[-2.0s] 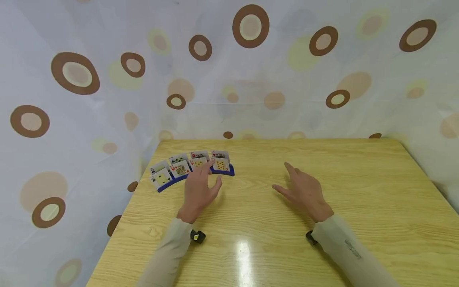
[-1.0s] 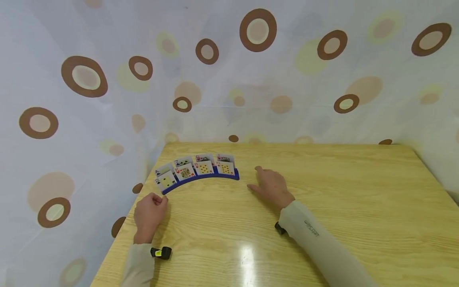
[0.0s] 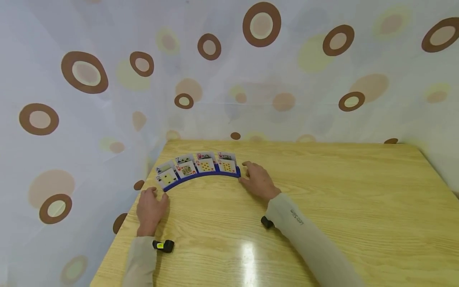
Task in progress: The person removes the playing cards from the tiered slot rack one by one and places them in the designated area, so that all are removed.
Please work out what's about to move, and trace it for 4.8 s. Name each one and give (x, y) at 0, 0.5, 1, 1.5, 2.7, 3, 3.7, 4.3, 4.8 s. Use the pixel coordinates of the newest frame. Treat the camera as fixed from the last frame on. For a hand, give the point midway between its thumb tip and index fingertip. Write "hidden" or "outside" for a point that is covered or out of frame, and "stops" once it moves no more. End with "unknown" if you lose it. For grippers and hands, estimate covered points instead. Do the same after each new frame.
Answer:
blue curved card rack: (200, 174) (200, 174) (200, 173) (213, 174) (249, 174) (255, 175) (266, 178) stops
ten of diamonds card: (227, 167) (227, 167) (227, 166) (241, 168) (281, 172) (288, 174) (301, 178) stops
eight of diamonds card: (205, 166) (205, 166) (205, 165) (219, 166) (258, 167) (263, 168) (275, 171) stops
king of hearts card: (186, 170) (186, 170) (187, 169) (200, 169) (237, 167) (242, 167) (252, 171) stops
two of spades card: (167, 178) (167, 178) (167, 177) (180, 176) (216, 172) (222, 172) (231, 175) stops
jack of hearts card: (227, 156) (227, 156) (227, 156) (242, 158) (284, 162) (291, 163) (304, 168) stops
left hand: (168, 189) (172, 188) (174, 188) (185, 186) (219, 179) (225, 179) (233, 183) stops
right hand: (245, 170) (243, 169) (241, 170) (254, 173) (293, 179) (300, 181) (311, 186) (314, 188) (316, 187)

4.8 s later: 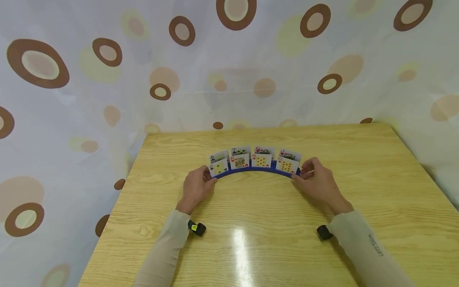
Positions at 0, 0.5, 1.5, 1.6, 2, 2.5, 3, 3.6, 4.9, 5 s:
ten of diamonds card: (287, 166) (287, 166) (288, 164) (287, 165) (269, 183) (262, 198) (260, 200) stops
right hand: (300, 172) (298, 171) (299, 170) (298, 171) (283, 185) (276, 199) (274, 202) (274, 186) (278, 157) (280, 157)

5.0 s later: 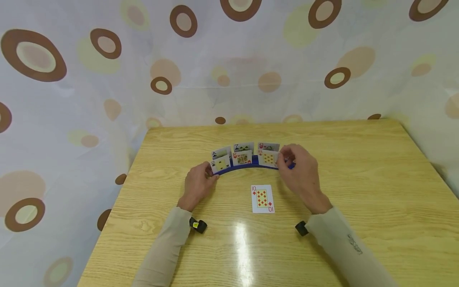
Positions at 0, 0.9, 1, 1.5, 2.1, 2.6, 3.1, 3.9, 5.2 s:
eight of diamonds card: (268, 159) (283, 188) (285, 191) (287, 199) (286, 201) (287, 201) (286, 205) stops
right hand: (284, 155) (297, 176) (297, 178) (299, 187) (298, 189) (298, 188) (297, 185) (269, 164) (258, 160)

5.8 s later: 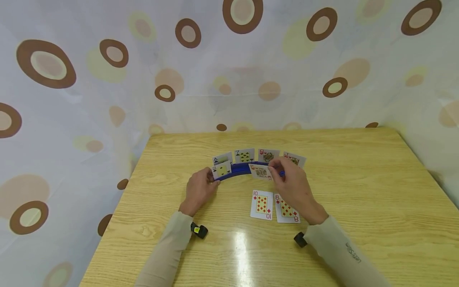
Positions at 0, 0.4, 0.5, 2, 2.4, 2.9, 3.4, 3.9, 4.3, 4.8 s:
king of hearts card: (261, 171) (274, 179) (276, 180) (311, 204) stops
right hand: (273, 167) (285, 171) (287, 172) (319, 186) (321, 188) (320, 192) (319, 195) (299, 185) (275, 176) (248, 166)

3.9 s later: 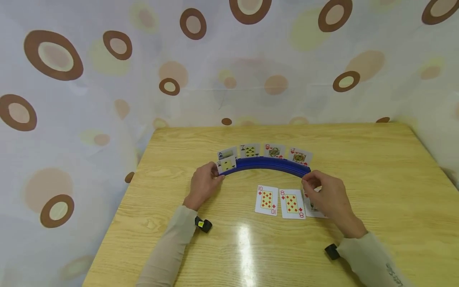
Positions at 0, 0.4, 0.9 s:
right hand: (305, 181) (281, 172) (253, 162)

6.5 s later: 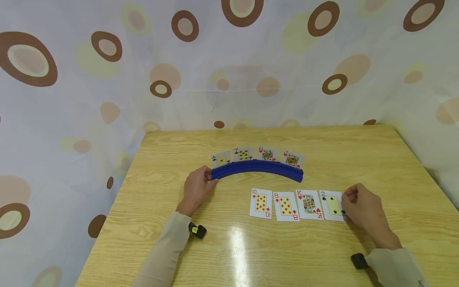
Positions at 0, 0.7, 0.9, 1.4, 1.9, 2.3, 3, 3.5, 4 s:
jack of hearts card: (293, 159) (293, 159) (293, 159) (293, 159) (293, 159) (287, 167) (274, 200) (266, 222) (262, 234)
right hand: (345, 194) (324, 171) (314, 165) (308, 158) (308, 158) (304, 165) (290, 193) (282, 210) (277, 220)

